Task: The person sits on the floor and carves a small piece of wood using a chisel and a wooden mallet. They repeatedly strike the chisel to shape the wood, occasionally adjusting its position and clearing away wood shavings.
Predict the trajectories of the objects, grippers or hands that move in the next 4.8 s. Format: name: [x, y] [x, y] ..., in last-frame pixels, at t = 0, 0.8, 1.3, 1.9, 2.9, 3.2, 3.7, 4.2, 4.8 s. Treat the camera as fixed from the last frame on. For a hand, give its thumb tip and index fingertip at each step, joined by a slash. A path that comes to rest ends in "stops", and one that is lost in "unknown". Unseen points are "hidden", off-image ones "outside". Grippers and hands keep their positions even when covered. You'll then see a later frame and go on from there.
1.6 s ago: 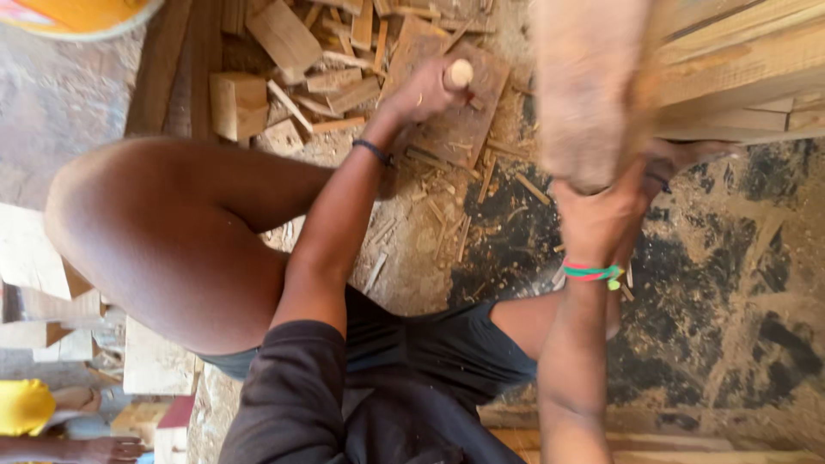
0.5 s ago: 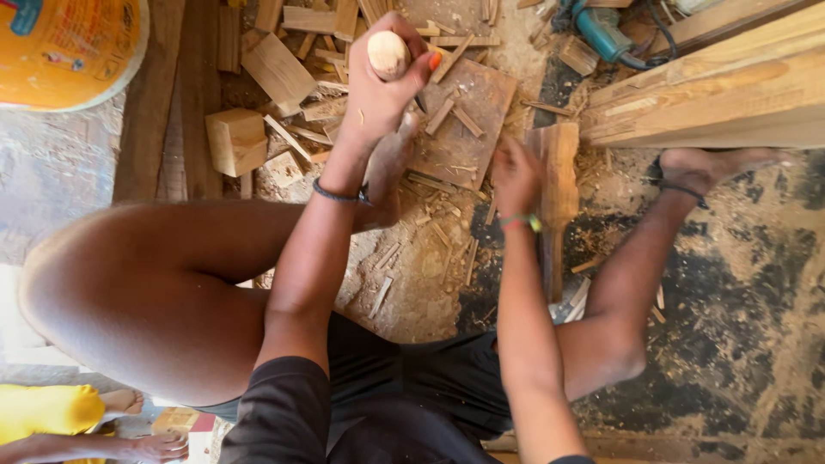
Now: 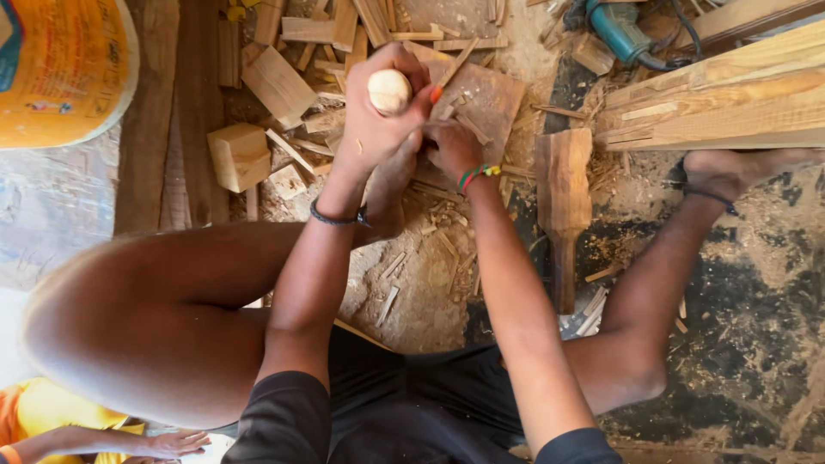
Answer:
chisel with round wooden handle: [389, 92] [394, 91] [459, 115] [473, 135] [454, 127] [452, 131] [457, 134] [444, 128] [423, 120]
left hand: [436, 94]/[414, 92] [440, 95]/[417, 95] [493, 127]/[471, 118] [490, 160]/[482, 143] [475, 152]/[462, 132] [474, 154]/[463, 134] [473, 164]/[473, 144] [473, 162]/[484, 128] [459, 129]/[437, 111]
right hand: [426, 148]/[420, 135] [439, 148]/[431, 131] [470, 164]/[470, 159] [515, 171]/[510, 170] [528, 61]/[543, 78] [554, 87]/[561, 106] [490, 66]/[514, 80] [414, 75]/[462, 99] [421, 150]/[435, 143]

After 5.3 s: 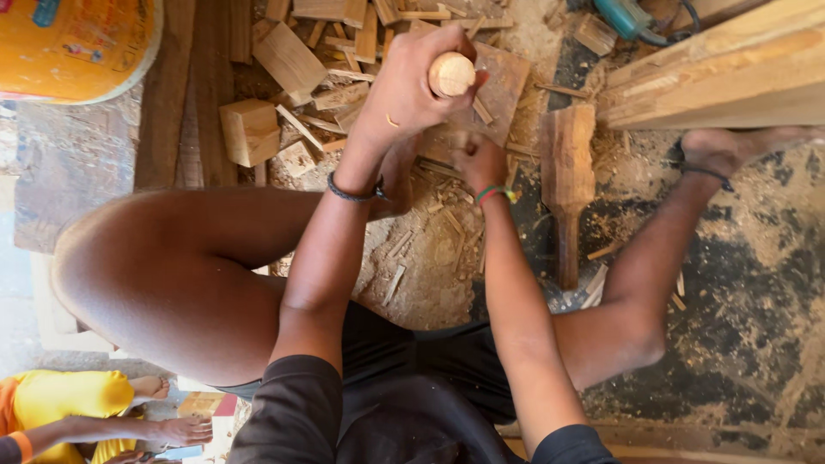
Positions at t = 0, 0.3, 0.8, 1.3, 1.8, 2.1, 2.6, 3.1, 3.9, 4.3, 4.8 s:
chisel with round wooden handle: [451, 75] [473, 90] [506, 138] [536, 176] [523, 144] [517, 124] [500, 96] [509, 101] [554, 119] [554, 130] [571, 138]
small wood piece being carved: [464, 144] [502, 169] [516, 173] [506, 174] [507, 153] hidden hidden hidden hidden hidden hidden
left hand: [483, 87]/[462, 66] [501, 105]/[483, 80] [536, 153]/[517, 130] [571, 189]/[550, 167] [542, 158]/[533, 139] [540, 140]/[527, 122] [536, 105]/[517, 90] [544, 111]/[525, 97] [571, 146]/[562, 127] [560, 155]/[557, 137] [567, 162]/[570, 143]
right hand: [458, 153]/[467, 150] [503, 163]/[509, 159] [531, 180]/[529, 163] [508, 174]/[508, 162] [491, 159]/[492, 155] [479, 146]/[481, 142] [472, 133]/[472, 122] [468, 133]/[469, 123] [581, 200]/[577, 196] [569, 217]/[576, 218] [524, 222]/[570, 215]

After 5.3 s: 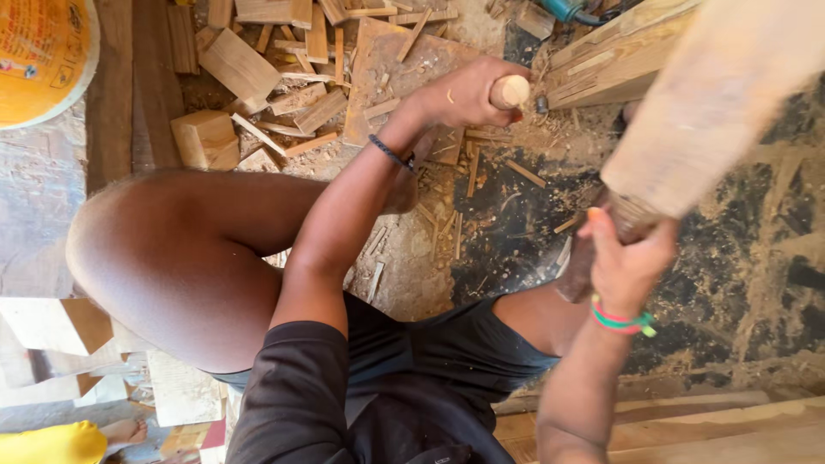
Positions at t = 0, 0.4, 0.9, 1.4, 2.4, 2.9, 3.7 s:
chisel with round wooden handle: [509, 93] [492, 88] [471, 83] [520, 84] [434, 40] [443, 49] [479, 85]
wooden mallet: [703, 116] [536, 152] [550, 144] [513, 156] [509, 142] stops
thin split wooden peg: hidden hidden hidden hidden hidden [464, 129] [664, 264]
left hand: [520, 122]/[518, 104] [489, 132]/[494, 114] [497, 109]/[482, 98] [551, 118]/[526, 92] [476, 57]/[452, 46] [483, 67]/[462, 56] [512, 100]/[490, 85]
right hand: [593, 209]/[622, 199] [539, 241]/[588, 208] [508, 210]/[532, 203] [501, 183]/[525, 180] [425, 136]/[420, 119] [462, 154]/[471, 148] [656, 253]/[659, 261]

